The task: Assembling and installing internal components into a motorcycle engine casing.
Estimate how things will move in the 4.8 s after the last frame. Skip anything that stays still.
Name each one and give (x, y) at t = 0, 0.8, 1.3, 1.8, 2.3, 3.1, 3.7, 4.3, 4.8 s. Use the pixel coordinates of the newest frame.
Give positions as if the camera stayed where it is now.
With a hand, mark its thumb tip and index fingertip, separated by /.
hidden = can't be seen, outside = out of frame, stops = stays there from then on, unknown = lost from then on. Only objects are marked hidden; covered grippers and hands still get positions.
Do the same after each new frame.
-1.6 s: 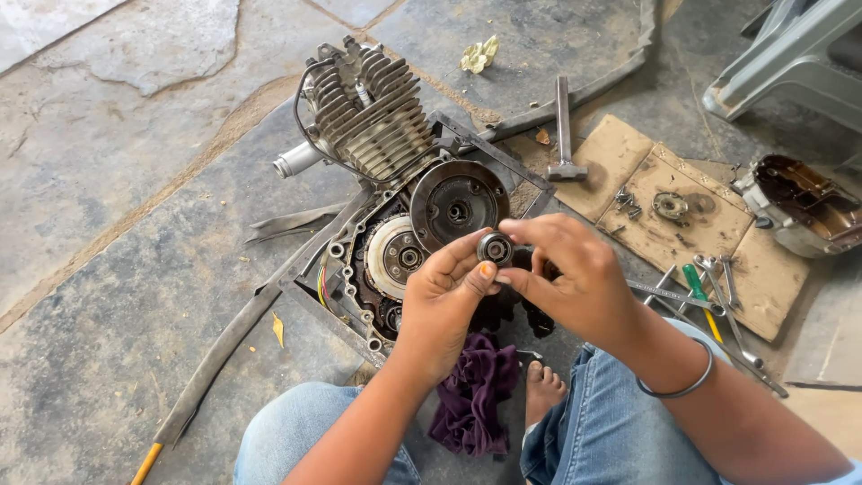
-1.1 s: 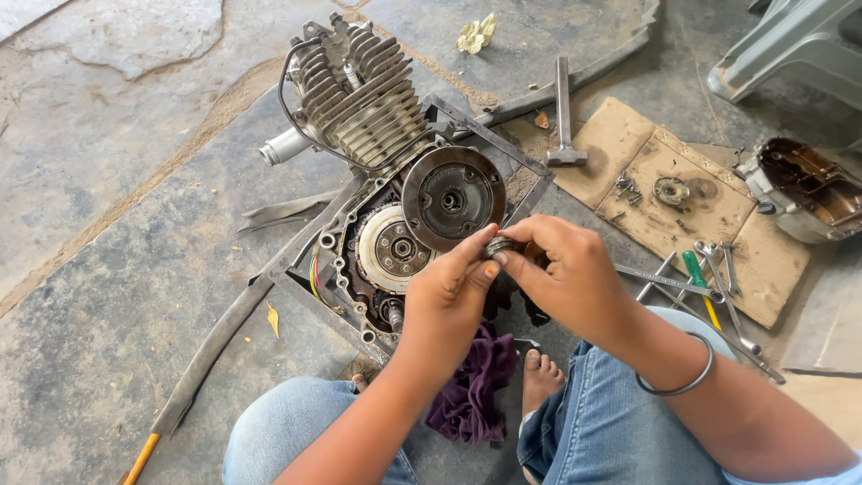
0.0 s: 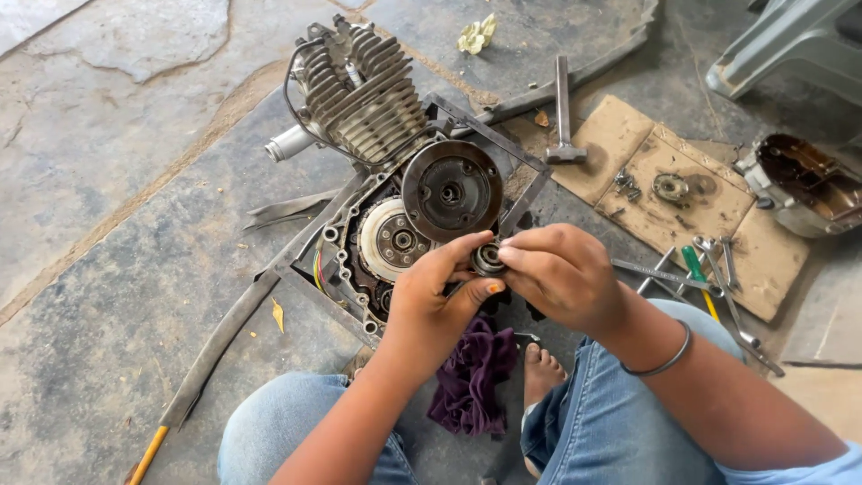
small round steel bearing assembly: (489, 257) (546, 312) (544, 316) (563, 285) (565, 273) stops
long steel ring spanner: (655, 273) (655, 273) (655, 273) (636, 283) (621, 320) (598, 330) stops
left hand: (500, 288)/(486, 233) (548, 328)/(543, 293) (549, 317)/(545, 295) (563, 289)/(562, 269) (565, 285)/(560, 270) (554, 280)/(554, 275) (547, 278)/(547, 277) (542, 271)/(543, 273) (544, 268)/(544, 268)
right hand: (499, 270)/(507, 252) (694, 225)/(677, 232) (682, 262)/(683, 256) (658, 299)/(663, 287) (632, 347)/(638, 345) (603, 354)/(608, 335) (607, 350)/(609, 329) (610, 348)/(612, 328) (612, 352)/(615, 338)

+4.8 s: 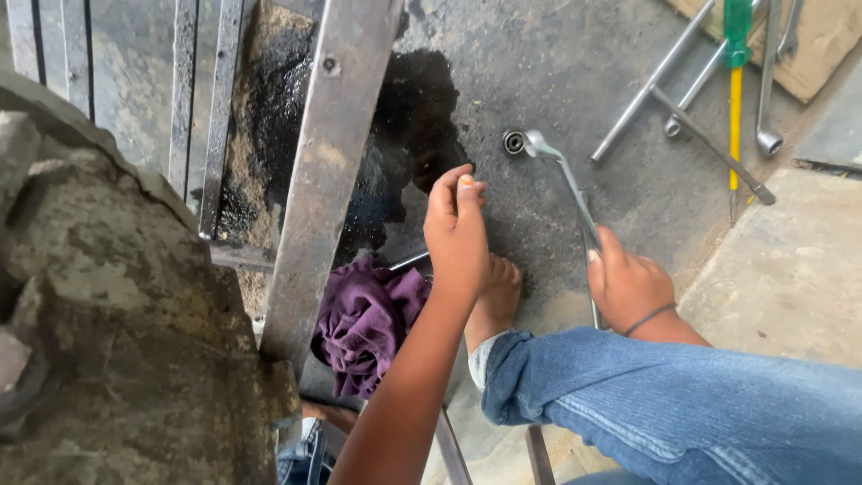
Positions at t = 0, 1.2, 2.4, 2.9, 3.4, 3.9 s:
small round steel bearing assembly: (513, 141) (530, 224) (568, 413) outside outside outside
long steel ring spanner: (582, 209) (565, 201) (612, 261) stops
left hand: (468, 179)/(471, 166) (513, 227)/(540, 203) outside/(588, 394) outside outside unknown
right hand: (596, 257)/(602, 227) (563, 241)/(573, 213) outside outside outside unknown

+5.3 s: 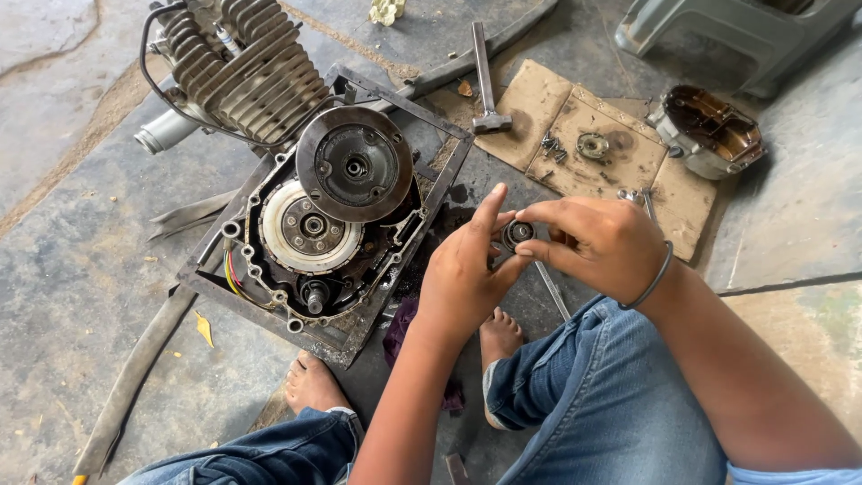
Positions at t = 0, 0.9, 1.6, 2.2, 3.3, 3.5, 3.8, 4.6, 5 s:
small round steel bearing assembly: (519, 234) (519, 222) (527, 223) (506, 231) hidden hidden (477, 275) (485, 267) (485, 271)
long steel ring spanner: (550, 287) (550, 287) (550, 287) (550, 287) (550, 287) (550, 287) (513, 270) (502, 304) (498, 312)
left hand: (528, 259)/(498, 184) (515, 236)/(509, 205) (517, 249)/(513, 247) (500, 246)/(501, 229) (465, 301)/(464, 301) (478, 296)/(473, 296) (469, 283)/(466, 279) (483, 290)/(475, 275) (474, 290)/(472, 277)
right hand: (524, 251)/(526, 214) (526, 234)/(520, 208) (531, 216)/(525, 214) (519, 236)/(515, 219) (560, 306)/(561, 298) (524, 337)/(537, 333) (513, 336)/(525, 342) (507, 369)/(508, 365) (509, 366)/(508, 364)

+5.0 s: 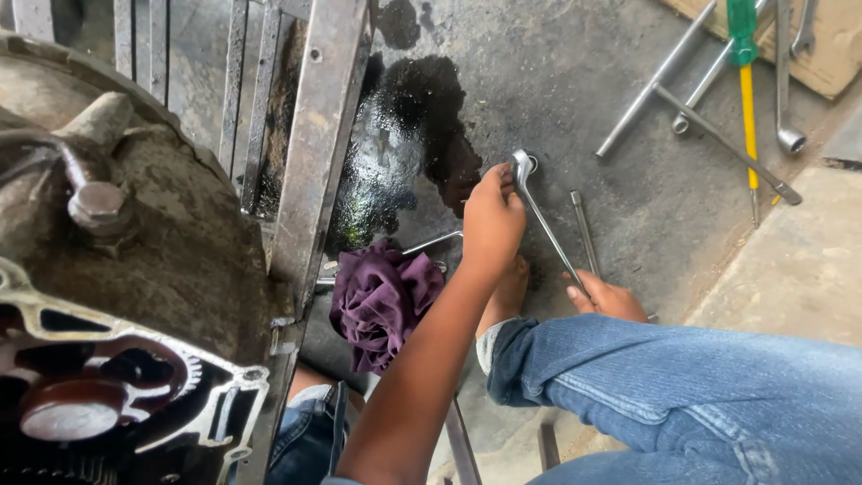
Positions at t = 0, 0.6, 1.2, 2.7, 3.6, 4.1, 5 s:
small round steel bearing assembly: (528, 164) (537, 168) (537, 168) (518, 241) outside outside outside
long steel ring spanner: (554, 237) (554, 237) (577, 238) (621, 215) (599, 205) stops
left hand: (512, 195)/(506, 167) (506, 189)/(496, 166) (495, 199)/(485, 180) (523, 244)/(488, 204) outside outside outside
right hand: (570, 290)/(568, 274) (575, 294)/(571, 275) (586, 299)/(581, 283) (620, 253)/(627, 236) unknown

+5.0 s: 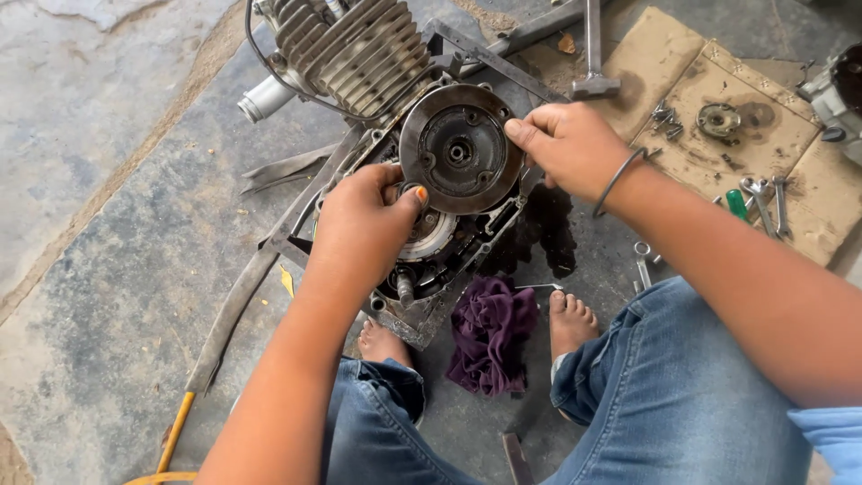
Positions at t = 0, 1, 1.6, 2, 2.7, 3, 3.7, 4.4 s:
small round steel bearing assembly: (409, 195) (446, 151) (449, 162) (444, 164) (434, 170) (430, 173) (331, 168) (319, 113)
small flanged metal nut: hidden hidden hidden (544, 160) (520, 162) (514, 154) (533, 143) hidden
left hand: (418, 195)/(402, 175) (457, 152)/(443, 136) (439, 155)/(440, 147) (445, 186)/(436, 149) (429, 187)/(432, 152) (434, 193)/(427, 156) (339, 174)/(319, 155) (325, 127)/(271, 90)
right hand: (506, 125)/(517, 148) (507, 157)/(523, 156) (531, 127)/(528, 140) (547, 139)/(529, 137) (527, 154)/(518, 139) (513, 137)/(507, 134) (503, 122)/(508, 132) (482, 147)/(482, 160)

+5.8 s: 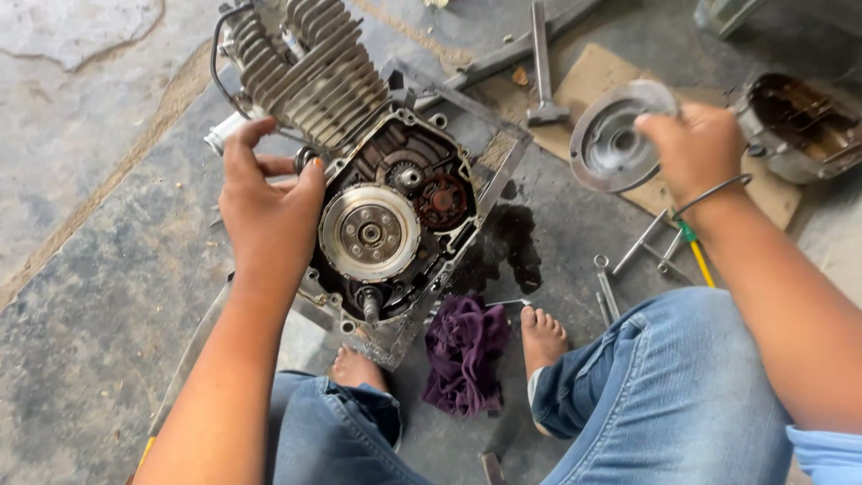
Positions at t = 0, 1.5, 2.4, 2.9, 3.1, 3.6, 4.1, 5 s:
small round steel bearing assembly: (308, 159) (211, 216) hidden hidden (404, 101) (498, 111) (517, 143) (436, 165)
round dark metal rotor disc: (622, 137) (569, 165) (573, 183) (566, 158) (576, 141) (582, 133) (579, 137) (612, 152)
left hand: (311, 165)/(265, 122) (217, 222)/(166, 195) unknown
right hand: (642, 119)/(639, 121) (577, 158)/(597, 161) (568, 168)/(580, 173) (565, 143)/(579, 149) (573, 128)/(588, 132) (582, 118)/(597, 125) (579, 124)/(591, 134) (611, 137)/(626, 142)

